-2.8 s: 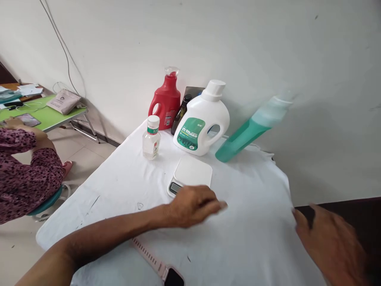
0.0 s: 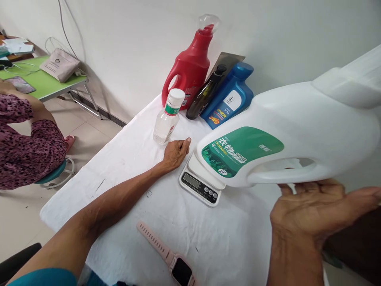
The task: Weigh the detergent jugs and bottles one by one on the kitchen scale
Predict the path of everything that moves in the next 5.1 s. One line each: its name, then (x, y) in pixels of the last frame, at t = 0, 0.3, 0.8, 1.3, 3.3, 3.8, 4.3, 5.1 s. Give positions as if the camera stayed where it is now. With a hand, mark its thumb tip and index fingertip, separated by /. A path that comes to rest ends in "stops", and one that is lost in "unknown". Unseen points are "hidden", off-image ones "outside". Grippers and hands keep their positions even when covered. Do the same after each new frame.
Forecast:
white detergent jug with green label: (286, 137) (286, 137) (286, 137) (287, 133) (367, 136) (356, 138) stops
blue plastic jug: (229, 98) (229, 98) (229, 98) (229, 98) (229, 98) (229, 98) (227, 99) (275, 124)
right hand: (369, 186)/(292, 160) (280, 186)/(259, 185) (279, 187)/(256, 185) outside/(316, 164) outside/(380, 150) unknown

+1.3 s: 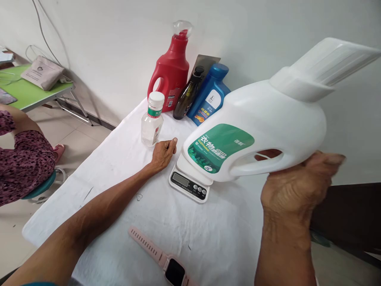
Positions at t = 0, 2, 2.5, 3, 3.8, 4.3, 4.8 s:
white detergent jug with green label: (256, 129) (319, 127) (305, 130) stops
blue plastic jug: (210, 95) (210, 95) (210, 95) (208, 99) (247, 121) (229, 138) (227, 140)
right hand: (343, 151)/(284, 155) outside/(340, 137) unknown

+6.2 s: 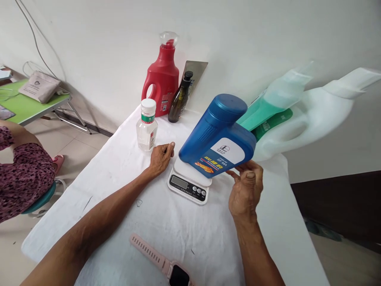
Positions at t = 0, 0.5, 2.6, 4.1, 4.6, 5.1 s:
blue plastic jug: (218, 141) (217, 141) (276, 145) stops
small clear bottle with white cap: (146, 127) (146, 127) (149, 127) (253, 103) stops
left hand: (174, 142)/(170, 158) (174, 141)/(170, 157) (174, 150)/(172, 156) (173, 143)/(170, 158) (174, 142)/(169, 157) (177, 141)/(169, 155)
right hand: (247, 168)/(240, 157) (217, 145)/(231, 140) (131, 116)/(141, 115) unknown

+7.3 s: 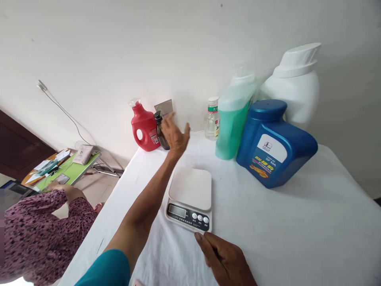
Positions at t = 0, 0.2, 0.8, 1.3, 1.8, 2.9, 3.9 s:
dark olive pump bottle: (162, 133) (164, 133) (166, 132) (185, 166) (188, 171) (188, 166) (187, 168)
left hand: (187, 125)/(176, 114) (171, 124)/(159, 118) (166, 115)/(163, 120) (189, 150)/(186, 151) (189, 159)/(188, 149) (163, 167)/(166, 173) (197, 185)/(185, 172)

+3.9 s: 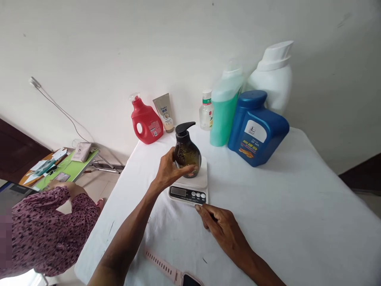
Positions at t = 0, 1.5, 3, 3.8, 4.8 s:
dark olive pump bottle: (187, 153) (202, 122) stops
beige conditioner tube: (164, 111) (167, 108) (183, 140) stops
left hand: (197, 166)/(186, 156) (175, 108)/(159, 102) (183, 146)/(182, 141) (156, 158)/(164, 162) (190, 160)/(182, 148)

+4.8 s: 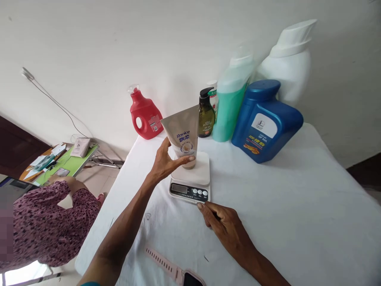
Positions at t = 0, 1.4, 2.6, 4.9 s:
beige conditioner tube: (184, 137) (252, 134) stops
red detergent jug: (145, 115) (145, 115) (138, 126) (186, 137)
left hand: (192, 156)/(184, 144) (157, 112)/(141, 107) (128, 129)/(122, 144) unknown

